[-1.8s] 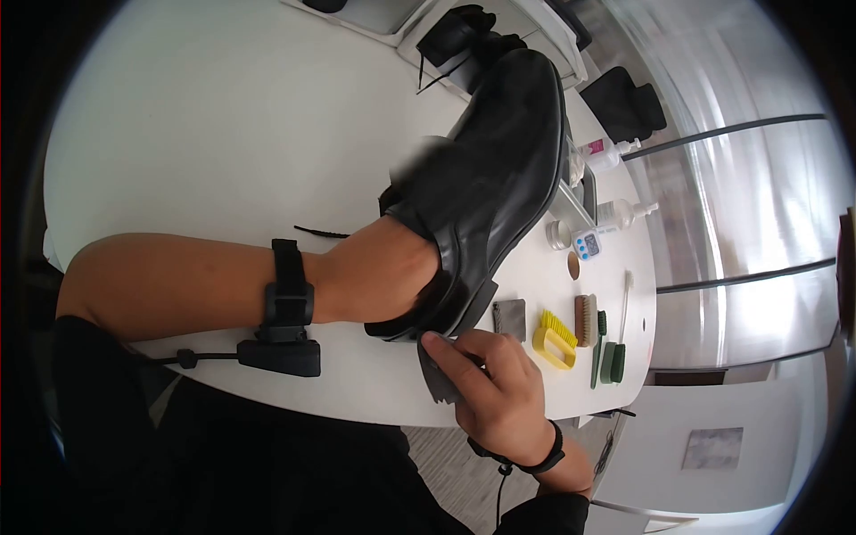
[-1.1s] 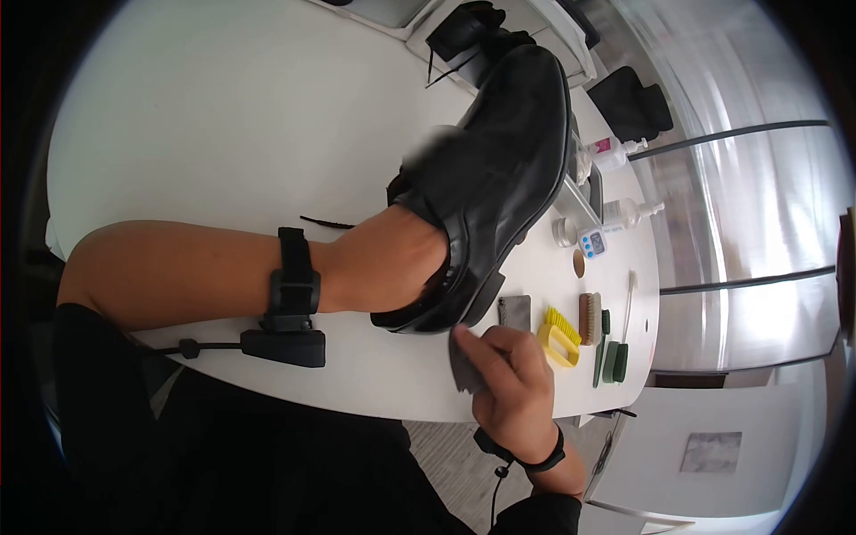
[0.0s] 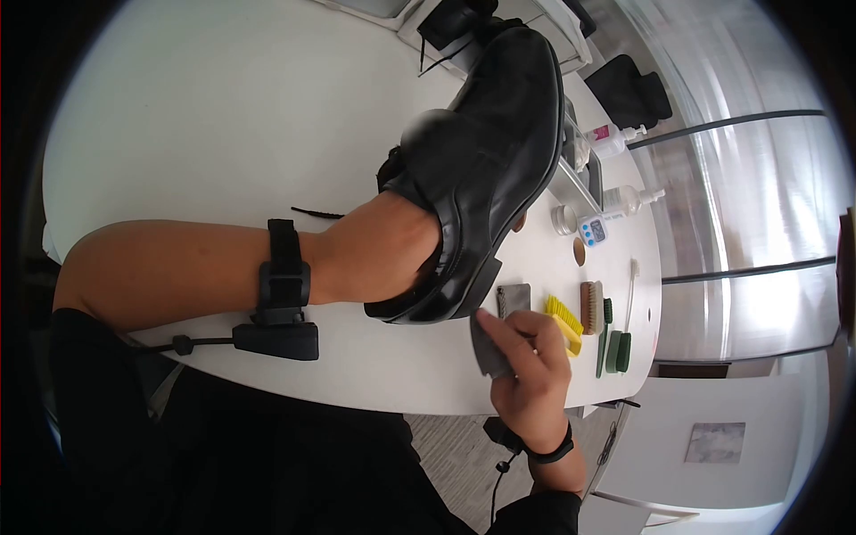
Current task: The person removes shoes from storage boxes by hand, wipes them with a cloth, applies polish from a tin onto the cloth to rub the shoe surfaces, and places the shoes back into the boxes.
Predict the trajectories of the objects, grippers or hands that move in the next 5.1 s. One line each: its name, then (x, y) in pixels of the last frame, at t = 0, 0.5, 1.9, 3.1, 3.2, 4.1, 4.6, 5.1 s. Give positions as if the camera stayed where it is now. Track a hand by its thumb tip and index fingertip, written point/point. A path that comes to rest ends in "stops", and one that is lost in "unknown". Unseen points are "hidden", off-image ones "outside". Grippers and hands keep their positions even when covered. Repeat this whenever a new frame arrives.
black leather shoe: (481, 174) (478, 173) (465, 169) (435, 185) (437, 184) (487, 149) (721, 49) (660, 32)
gray polishing cloth: (487, 348) (468, 353) (456, 320) (464, 314) (460, 327) (598, 310) (751, 158) (725, 161)
left hand: (444, 256)/(474, 219) (438, 248)/(467, 218) (436, 243)/(447, 228) (421, 224)/(437, 209) (422, 223)/(438, 208) (494, 114)/(509, 106) outside/(733, 48) outside/(676, 0)
right hand: (505, 365)/(482, 314) (488, 369)/(460, 312) (481, 335)/(455, 279) (483, 320)/(478, 280) (475, 330)/(474, 292) (597, 317)/(641, 273) (719, 182)/(784, 138) (705, 178)/(753, 148)

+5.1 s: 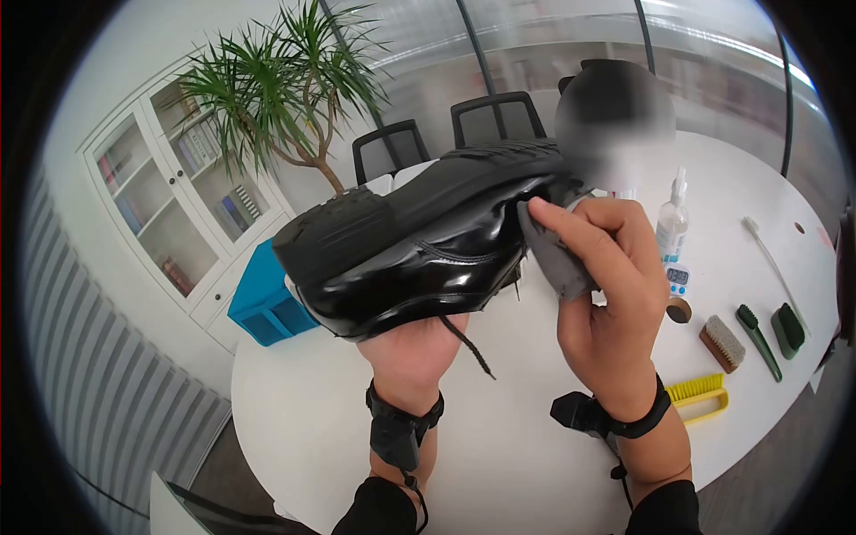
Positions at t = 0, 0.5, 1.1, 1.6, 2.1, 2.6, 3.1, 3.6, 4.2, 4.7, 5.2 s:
black leather shoe: (431, 241) (429, 230) (429, 225) (439, 228) (415, 236) (413, 242) (412, 239) (418, 237) (421, 236) (406, 238) (399, 240)
gray polishing cloth: (555, 258) (569, 240) (533, 279) (494, 323) (457, 361) (472, 330) (532, 272) (495, 311) (512, 296) (465, 340) (482, 323)
left hand: (336, 265)/(395, 216) (329, 281)/(387, 228) (343, 272)/(403, 212) (363, 294)/(421, 231) (367, 307)/(418, 251) (329, 295)/(386, 226) (325, 277)/(379, 217) (331, 269)/(380, 219) (330, 270)/(382, 220) (323, 272)/(368, 221) (320, 272)/(362, 222)
right hand: (579, 273)/(544, 207) (587, 253)/(566, 185) (553, 289)/(519, 227) (521, 320)/(491, 263) (490, 350)/(448, 311) (503, 324)/(467, 283) (559, 289)/(518, 236) (528, 315)/(486, 268) (540, 305)/(501, 255) (506, 335)/(454, 297) (506, 332)/(467, 289)

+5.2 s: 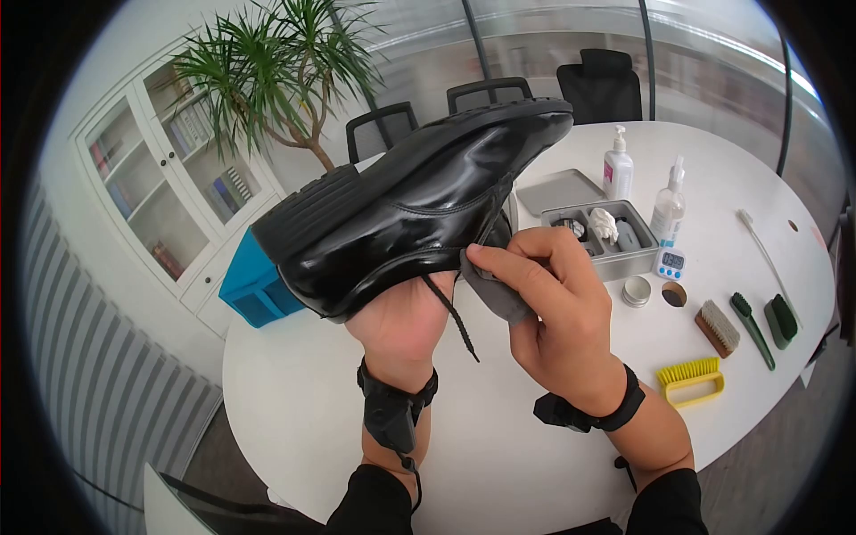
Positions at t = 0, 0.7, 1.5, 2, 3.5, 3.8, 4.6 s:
black leather shoe: (408, 207) (412, 221) (410, 221) (403, 226) (408, 226) (419, 227) (448, 226)
gray polishing cloth: (495, 290) (475, 322) (507, 286) (480, 316) (507, 283) (509, 291) (510, 319)
left hand: (325, 240)/(371, 187) (337, 272)/(395, 208) (330, 250)/(394, 192) (358, 273)/(405, 208) (336, 262)/(397, 202) (346, 273)/(411, 209) (377, 285)/(459, 221)
right hand: (517, 301)/(483, 254) (500, 317)/(465, 276) (530, 296)/(498, 246) (503, 315)/(471, 270) (530, 293)/(500, 242) (527, 297)/(498, 247) (517, 322)/(500, 262)

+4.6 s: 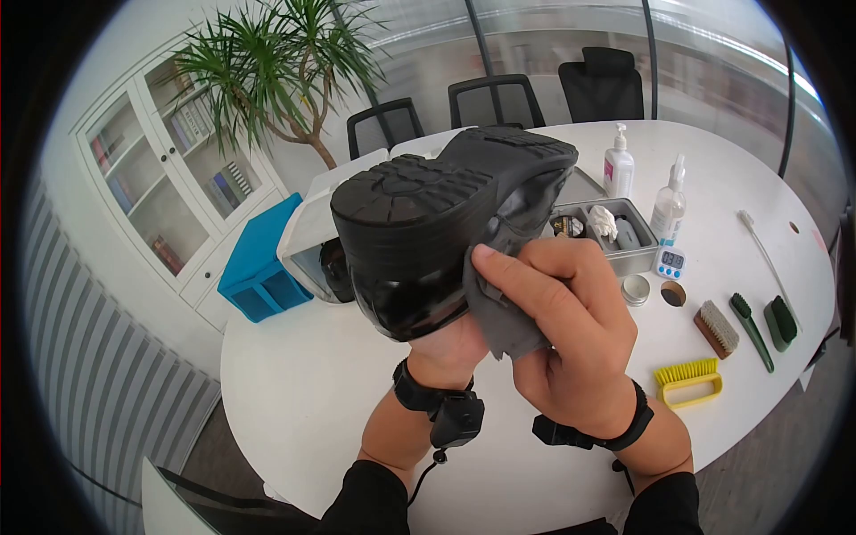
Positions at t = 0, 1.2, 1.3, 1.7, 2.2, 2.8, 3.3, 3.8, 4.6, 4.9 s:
black leather shoe: (441, 221) (440, 229) (433, 233) (409, 240) (416, 239) (401, 242) (383, 244) (394, 243) (381, 249) (399, 236)
gray polishing cloth: (502, 314) (537, 264) (537, 261) (585, 218) (528, 276) (604, 209) (533, 272) (583, 231) (529, 298) (551, 289)
left hand: (370, 279)/(453, 216) (353, 264)/(436, 204) (345, 263)/(428, 203) (311, 280)/(397, 211) (322, 274)/(402, 206) (315, 282)/(386, 213) (297, 283)/(362, 212) (301, 282)/(382, 212) (291, 294)/(362, 217) (300, 290)/(376, 220)
right hand: (510, 318)/(491, 257) (556, 275)/(531, 220) (559, 270)/(533, 217) (605, 236)/(574, 179) (549, 280)/(523, 228) (611, 221)/(591, 175) (551, 274)/(520, 229) (587, 236)/(562, 193) (546, 294)/(513, 248) (558, 272)/(532, 242)

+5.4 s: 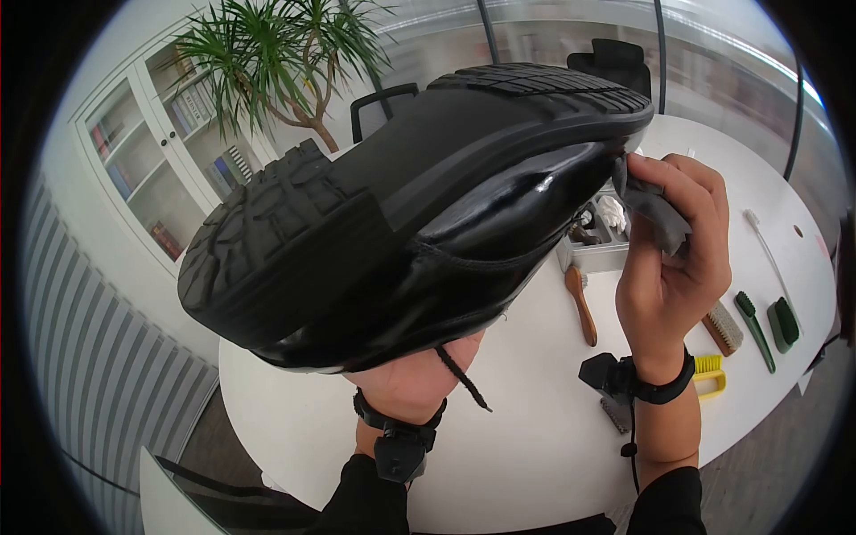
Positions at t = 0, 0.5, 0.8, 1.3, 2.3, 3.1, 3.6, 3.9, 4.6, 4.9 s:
black leather shoe: (408, 221) (409, 219) (391, 224) (457, 263) (402, 166) (545, 158) (435, 181) (413, 188) (419, 197) (423, 189)
gray polishing cloth: (653, 210) (658, 211) (613, 237) (610, 238) (531, 281) (594, 233) (569, 260) (557, 273) (597, 233) (549, 294)
left hand: (295, 306)/(381, 214) (336, 337)/(384, 224) (389, 338)/(397, 226) (474, 312)/(417, 222) (476, 239)/(482, 243) (590, 296)/(590, 267) (506, 231)/(502, 231) (490, 211)/(490, 209) (532, 244)/(489, 200) (557, 265)/(533, 222)
right hand: (641, 217)/(632, 166) (640, 216)/(639, 164) (604, 233)/(591, 187) (594, 238)/(579, 193) (562, 277)/(525, 230) (618, 251)/(586, 192) (603, 269)/(557, 225) (595, 281)/(546, 236) (612, 250)/(580, 193) (588, 291)/(538, 239)

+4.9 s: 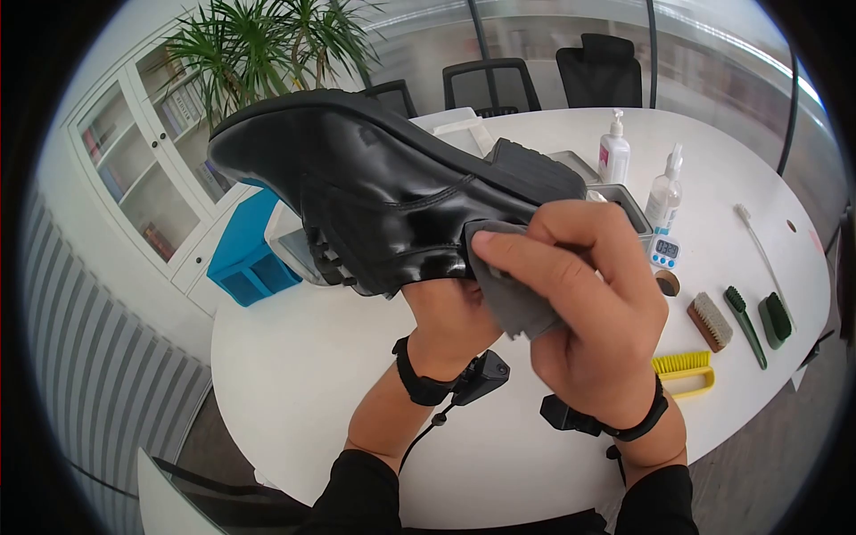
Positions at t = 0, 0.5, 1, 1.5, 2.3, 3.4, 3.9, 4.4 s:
black leather shoe: (388, 190) (387, 182) (398, 175) (400, 173) (408, 176) (408, 177) (403, 175) (397, 175)
gray polishing cloth: (511, 292) (540, 278) (549, 257) (547, 263) (549, 266) (548, 265) (555, 260) (527, 295)
right hand: (554, 288)/(495, 237) (563, 277)/(517, 224) (570, 267)/(526, 212) (571, 265)/(528, 209) (572, 274)/(528, 212) (570, 271)/(527, 215) (566, 278)/(522, 221) (561, 291)/(512, 237)

